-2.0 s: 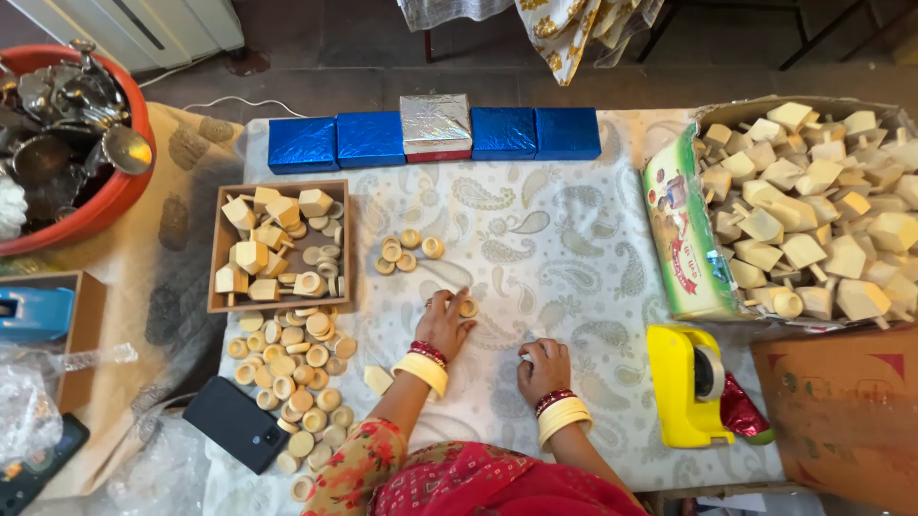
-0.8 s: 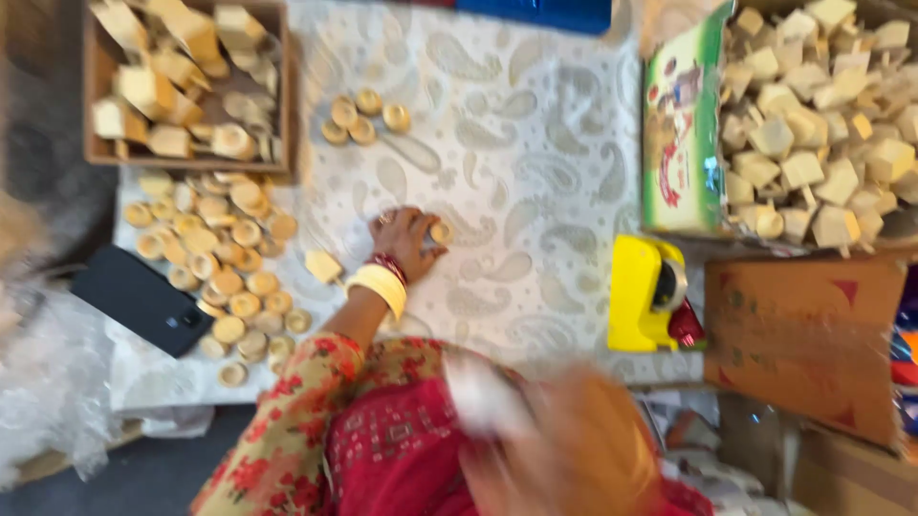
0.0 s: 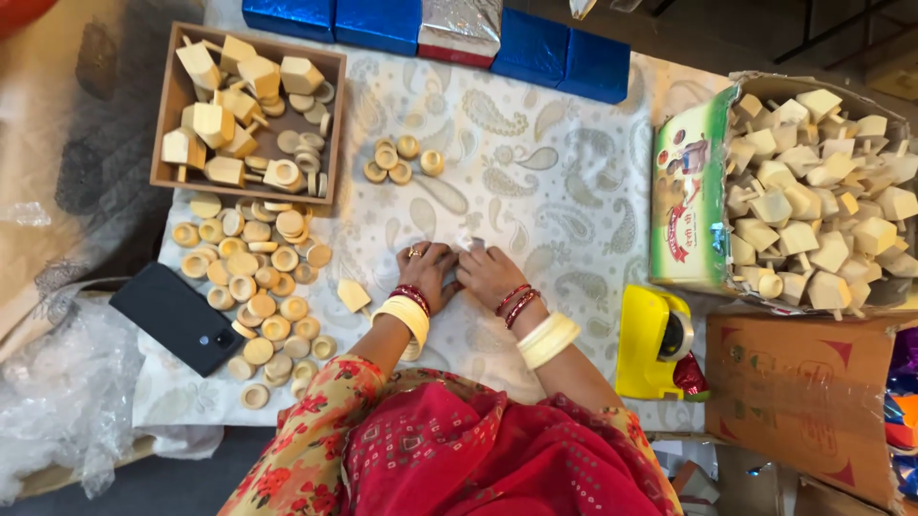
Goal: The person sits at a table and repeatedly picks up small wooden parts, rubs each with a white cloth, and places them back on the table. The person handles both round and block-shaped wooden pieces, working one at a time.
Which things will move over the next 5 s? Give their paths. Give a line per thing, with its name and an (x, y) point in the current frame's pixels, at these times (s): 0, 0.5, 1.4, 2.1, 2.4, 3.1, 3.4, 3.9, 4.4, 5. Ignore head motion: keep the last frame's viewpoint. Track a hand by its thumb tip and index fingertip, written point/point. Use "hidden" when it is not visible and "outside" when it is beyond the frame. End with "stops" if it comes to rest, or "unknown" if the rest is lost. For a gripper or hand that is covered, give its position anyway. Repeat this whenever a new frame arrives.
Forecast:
small white cloth: (468, 245) (485, 263) (470, 274) (455, 254) (459, 273) (473, 264) (479, 260) (458, 266) (457, 264) (464, 280)
left hand: (459, 285)/(458, 257) (461, 289)/(460, 262) (461, 283)/(459, 257) (437, 267)/(445, 242) (445, 274)/(455, 255) (443, 271)/(456, 252) (443, 274)/(458, 253) (443, 273)/(450, 251) (442, 274)/(449, 248) (454, 287)/(462, 255)
right hand: (470, 278)/(465, 274) (486, 270)/(484, 256) (476, 279)/(472, 269) (469, 286)/(451, 263) (469, 282)/(460, 274) (492, 276)/(503, 252) (488, 256)/(477, 249) (462, 283)/(452, 275) (454, 287)/(453, 263) (466, 282)/(462, 276)

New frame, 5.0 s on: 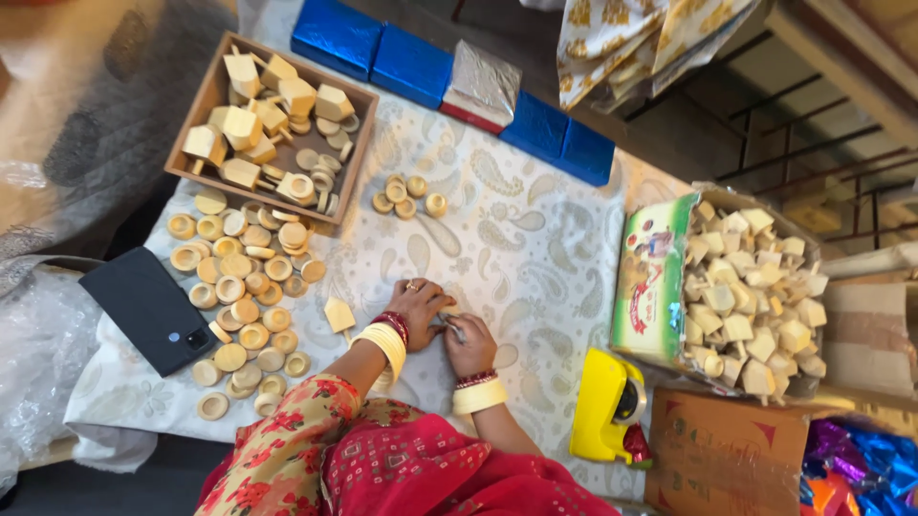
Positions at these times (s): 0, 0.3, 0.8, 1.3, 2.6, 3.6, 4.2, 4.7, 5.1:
small white cloth: (449, 324) (467, 317) (451, 305) (459, 302) (490, 332) stops
round wooden piece: (440, 318) (451, 300) (439, 301) (442, 301) (445, 291) (397, 190) stops
wooden block with stem: (339, 315) (339, 315) (339, 315) (339, 315) (339, 315) (339, 315) (339, 315) (341, 311) (449, 304)
left hand: (438, 329)/(452, 301) (442, 313)/(445, 298) (434, 306)/(438, 298) (434, 310)/(439, 299) (449, 313)/(444, 282) (401, 204)/(387, 179) (402, 217)/(378, 184) (351, 327)/(348, 297) (442, 324)/(460, 293)
right hand: (450, 326)/(449, 320) (475, 317)/(475, 308) (452, 308)/(446, 288) (454, 308)/(453, 289) (492, 339)/(491, 320) (484, 341)/(487, 323) stops

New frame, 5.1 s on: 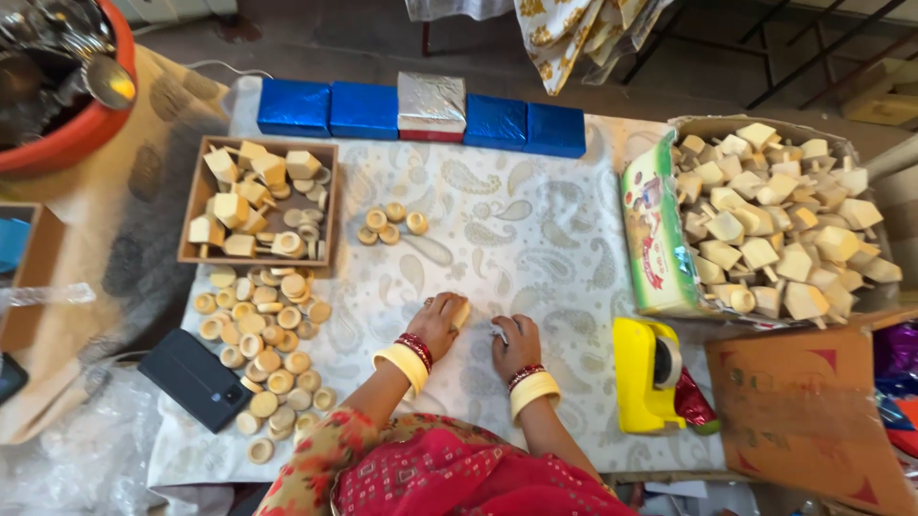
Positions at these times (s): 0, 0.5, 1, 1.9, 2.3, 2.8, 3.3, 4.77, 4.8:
small white cloth: (499, 331) (486, 311) (474, 315) (450, 322) (500, 310) (490, 305) (455, 308) (474, 287) (477, 285)
left hand: (456, 333)/(464, 299) (453, 329)/(447, 310) (450, 330)/(449, 312) (451, 329)/(453, 319) (455, 324)/(451, 318) (454, 324)/(454, 312) (453, 327)/(452, 321) (454, 318)/(449, 313) (453, 317)/(448, 312)
right hand: (500, 338)/(496, 320) (491, 319)/(491, 297) (456, 331)/(445, 313) (473, 333)/(453, 319) (501, 312)/(493, 296) (500, 305)/(486, 289) (470, 319)/(453, 304) (484, 289)/(470, 276) (488, 287)/(475, 275)

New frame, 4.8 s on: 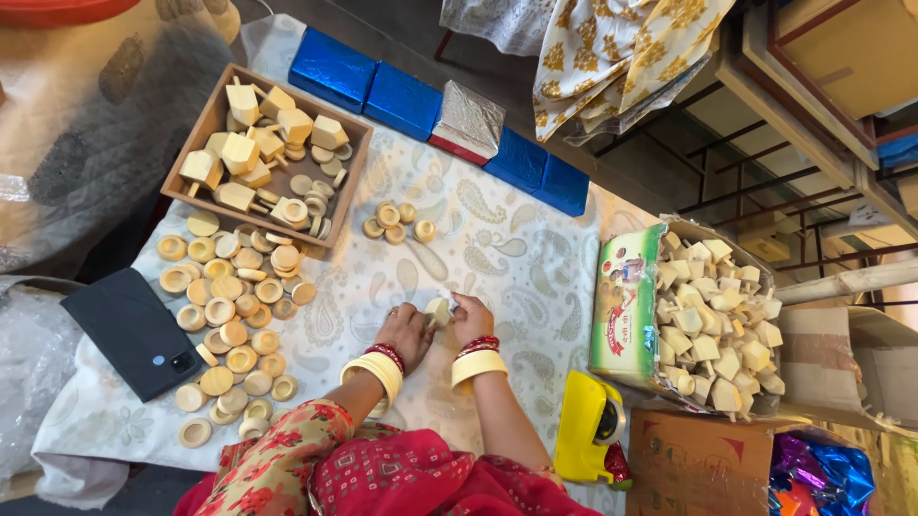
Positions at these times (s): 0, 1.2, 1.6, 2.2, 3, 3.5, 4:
small white cloth: (453, 304) (469, 361) (466, 351) (484, 339) (479, 362) (433, 356) hidden
wooden block with stem: (438, 311) (437, 326) (453, 318) (478, 317) (457, 353) (413, 356) hidden
left hand: (430, 330)/(424, 323) (441, 324)/(424, 302) (449, 311)/(445, 303) (477, 327)/(479, 297) (452, 343)/(458, 341) (418, 361)/(419, 339) (397, 342)/(406, 330)
right hand: (463, 308)/(455, 293) (462, 366)/(464, 352) (462, 361)/(461, 350) (498, 337)/(496, 330) (467, 356)/(466, 349) (424, 348)/(425, 346) (408, 358)/(410, 354)

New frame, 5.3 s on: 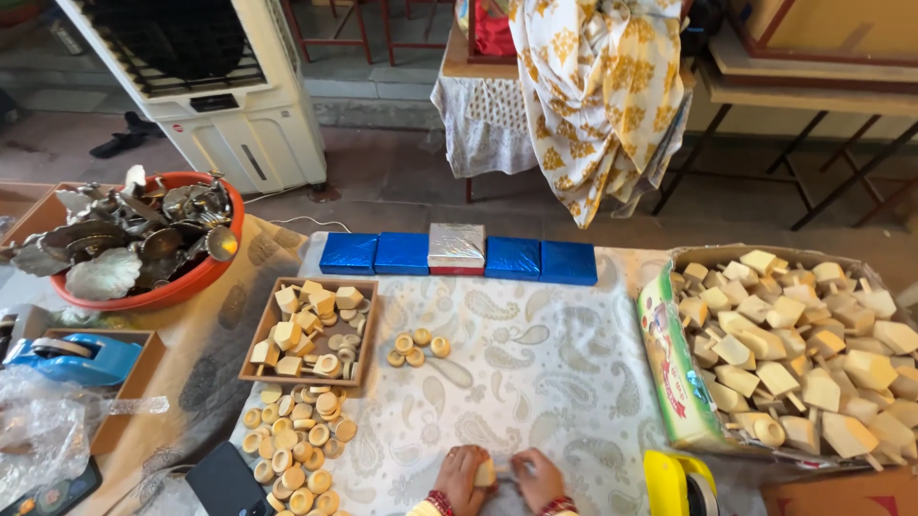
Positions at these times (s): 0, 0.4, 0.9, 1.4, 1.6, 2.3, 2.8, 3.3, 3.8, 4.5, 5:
small white cloth: (511, 474) (533, 510) (531, 501) (529, 478) (532, 480) (528, 479) (538, 492) (536, 490) (532, 489) (535, 508) (537, 499)
wooden block with stem: (485, 472) (448, 407) (389, 398) (406, 387) (436, 387) (485, 340) stops
left hand: (483, 484)/(484, 454) (462, 409)/(445, 395) (400, 399)/(376, 391) (416, 392)/(395, 379) (437, 400)/(423, 376) (474, 343)/(487, 333) (442, 323)/(428, 288) (315, 337)/(289, 318) (319, 347)/(300, 319) (331, 343)/(284, 318) (336, 339)/(295, 315)
right hand: (514, 459)/(517, 458) (529, 508)/(532, 499) (528, 502)/(532, 492) (526, 481)/(531, 472) (527, 480)/(532, 470) (523, 481)/(527, 471) (533, 491)/(537, 479) (531, 492)/(534, 482) (526, 490)/(531, 480) (530, 508)/(533, 494) (532, 500)/(537, 489)

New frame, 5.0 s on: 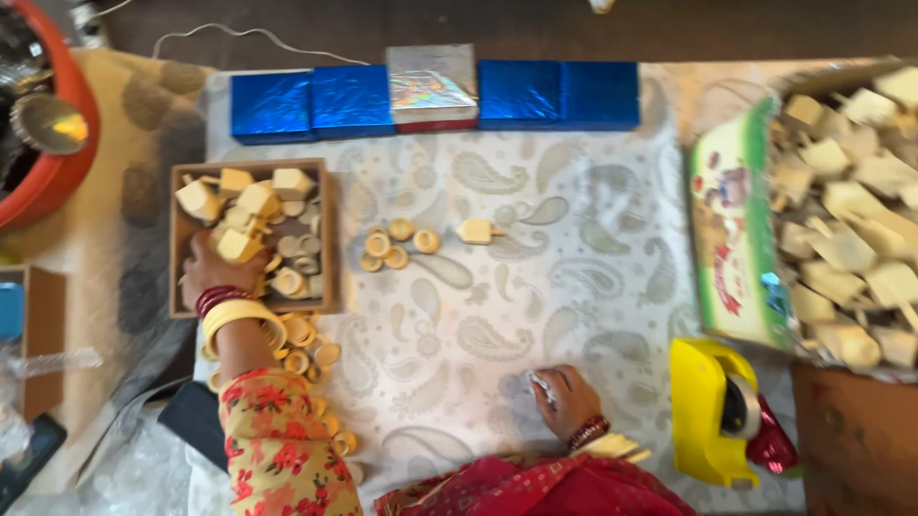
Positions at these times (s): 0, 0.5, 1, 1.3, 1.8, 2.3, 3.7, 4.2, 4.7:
small white cloth: (542, 386) (531, 383) (551, 377) (574, 373) (595, 389) (611, 398) (661, 444) (644, 441) outside
wooden block with stem: hidden (226, 279) (500, 340) (511, 307) (507, 301) (561, 364) (628, 457) (623, 471) (634, 506)
wooden block with stem: hidden hidden (477, 364) (480, 373) hidden hidden hidden outside outside
wooden block with stem: hidden hidden (457, 357) (454, 354) hidden hidden (466, 483) stops
left hand: (275, 254)/(208, 235) (273, 264)/(205, 260) (487, 375)/(466, 321) (471, 390)/(455, 335) (501, 300)/(514, 289) (563, 385)/(572, 349) (607, 488)/(639, 440) (601, 500)/(656, 510) outside/(645, 508)
right hand: (537, 386)/(541, 376) (527, 384)/(531, 375) (546, 377)/(548, 363) (569, 373)/(571, 361) (588, 388)/(589, 376) (622, 408)/(616, 401) (678, 437)/(673, 432) (656, 448)/(648, 435) outside/(683, 493)

